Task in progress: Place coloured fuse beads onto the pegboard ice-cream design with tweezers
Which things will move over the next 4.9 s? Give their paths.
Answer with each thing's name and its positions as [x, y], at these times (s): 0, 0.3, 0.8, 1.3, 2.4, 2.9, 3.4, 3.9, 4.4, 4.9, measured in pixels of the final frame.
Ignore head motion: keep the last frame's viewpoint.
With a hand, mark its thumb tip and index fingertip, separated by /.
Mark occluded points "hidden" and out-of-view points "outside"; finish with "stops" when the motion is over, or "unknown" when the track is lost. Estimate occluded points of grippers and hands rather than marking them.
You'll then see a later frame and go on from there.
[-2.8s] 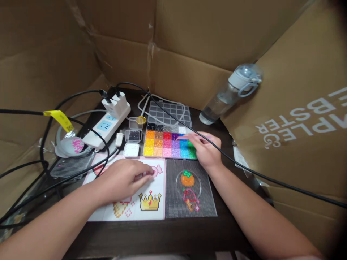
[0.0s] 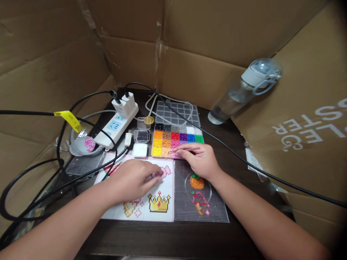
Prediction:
pink tweezers: [186, 149] [186, 151] [185, 150] [191, 148] [199, 148] [190, 151] [187, 150] [187, 150] [189, 150] [208, 145]
clear compartment box of coloured beads: [178, 137] [178, 137] [178, 137] [178, 137] [185, 138] stops
left hand: [160, 178]/[162, 176] [160, 177]/[161, 176] [160, 177]/[161, 176] [160, 177]/[161, 176] [160, 166]/[158, 149] [161, 167]/[159, 151] [161, 170]/[163, 158] [160, 170]/[162, 155] [160, 170]/[159, 161] [152, 169]/[152, 178]
right hand: [177, 151]/[175, 150] [177, 151]/[175, 152] [177, 151]/[175, 151] [181, 148]/[179, 148] [193, 145]/[191, 147] [185, 149]/[183, 150] [182, 150]/[181, 150] [182, 150]/[181, 151] [183, 149]/[182, 151] [200, 142]/[198, 144]

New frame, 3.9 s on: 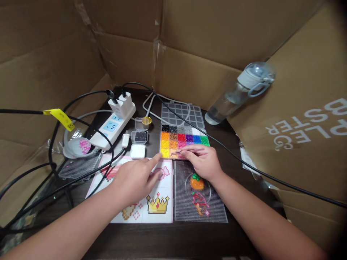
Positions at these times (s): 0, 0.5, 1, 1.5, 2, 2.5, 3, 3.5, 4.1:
pink tweezers: [185, 151] [187, 150] [206, 145] [227, 182] [238, 196] [226, 210] [226, 212] [226, 211] [230, 202]
left hand: [159, 171]/[160, 155] [159, 171]/[157, 162] [151, 171]/[151, 179] [157, 180]/[153, 179] [156, 181]/[145, 182] [156, 185]/[144, 185] stops
right hand: [181, 150]/[180, 151] [181, 149]/[180, 151] [198, 142]/[196, 144] [230, 180]/[230, 178] [240, 197]/[239, 192] [222, 211]/[221, 211] [219, 212]/[217, 211] [218, 213]/[216, 211] [232, 203]/[228, 197]

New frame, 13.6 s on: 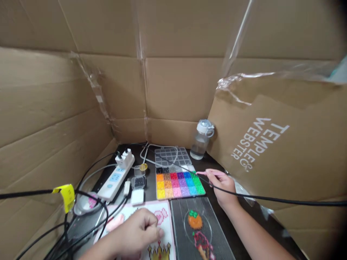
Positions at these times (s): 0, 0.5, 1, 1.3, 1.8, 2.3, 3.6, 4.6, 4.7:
pink tweezers: [210, 173] [205, 176] [201, 179] [201, 179] [196, 178] [182, 186] [180, 187] [230, 256] [229, 255]
left hand: [164, 230]/[145, 232] [163, 236]/[144, 233] [163, 237]/[145, 231] [162, 238]/[148, 230] [161, 244]/[152, 239] [165, 239]/[155, 240] stops
right hand: [207, 170]/[205, 172] [201, 173]/[203, 174] [198, 175]/[199, 177] [198, 175]/[198, 177] [189, 179]/[189, 178] [179, 186]/[177, 188] [179, 186]/[177, 187] [228, 254]/[225, 256] [228, 253]/[225, 255]

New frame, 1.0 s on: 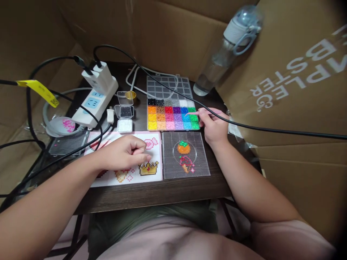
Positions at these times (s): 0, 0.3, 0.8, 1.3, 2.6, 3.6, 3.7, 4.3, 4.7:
pink tweezers: [201, 113] [202, 113] [196, 111] [177, 118] [175, 119] [209, 172] [208, 171] [208, 171] [209, 167]
left hand: [151, 159]/[131, 154] [150, 159]/[135, 154] [148, 162]/[139, 159] [152, 160]/[143, 160] stops
right hand: [199, 108]/[199, 111] [199, 108]/[198, 111] [188, 111]/[187, 111] [173, 117]/[171, 120] [173, 118]/[171, 119] [207, 170]/[205, 172] [207, 170]/[204, 171] [206, 170]/[202, 171] [209, 169]/[206, 168]

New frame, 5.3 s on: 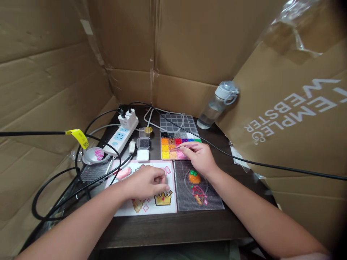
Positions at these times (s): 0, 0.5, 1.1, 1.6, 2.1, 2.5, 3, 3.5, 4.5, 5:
pink tweezers: [184, 147] [185, 151] [184, 152] [185, 149] [217, 174] [222, 193] [220, 194] [220, 195] [220, 195] [211, 160]
right hand: [180, 147]/[179, 149] [183, 150]/[181, 151] [182, 150]/[181, 152] [184, 148]/[182, 150] [216, 174]/[213, 173] [220, 194]/[218, 195] [216, 195]/[214, 196] [215, 195]/[213, 196] [216, 195]/[214, 195] [210, 160]/[206, 160]

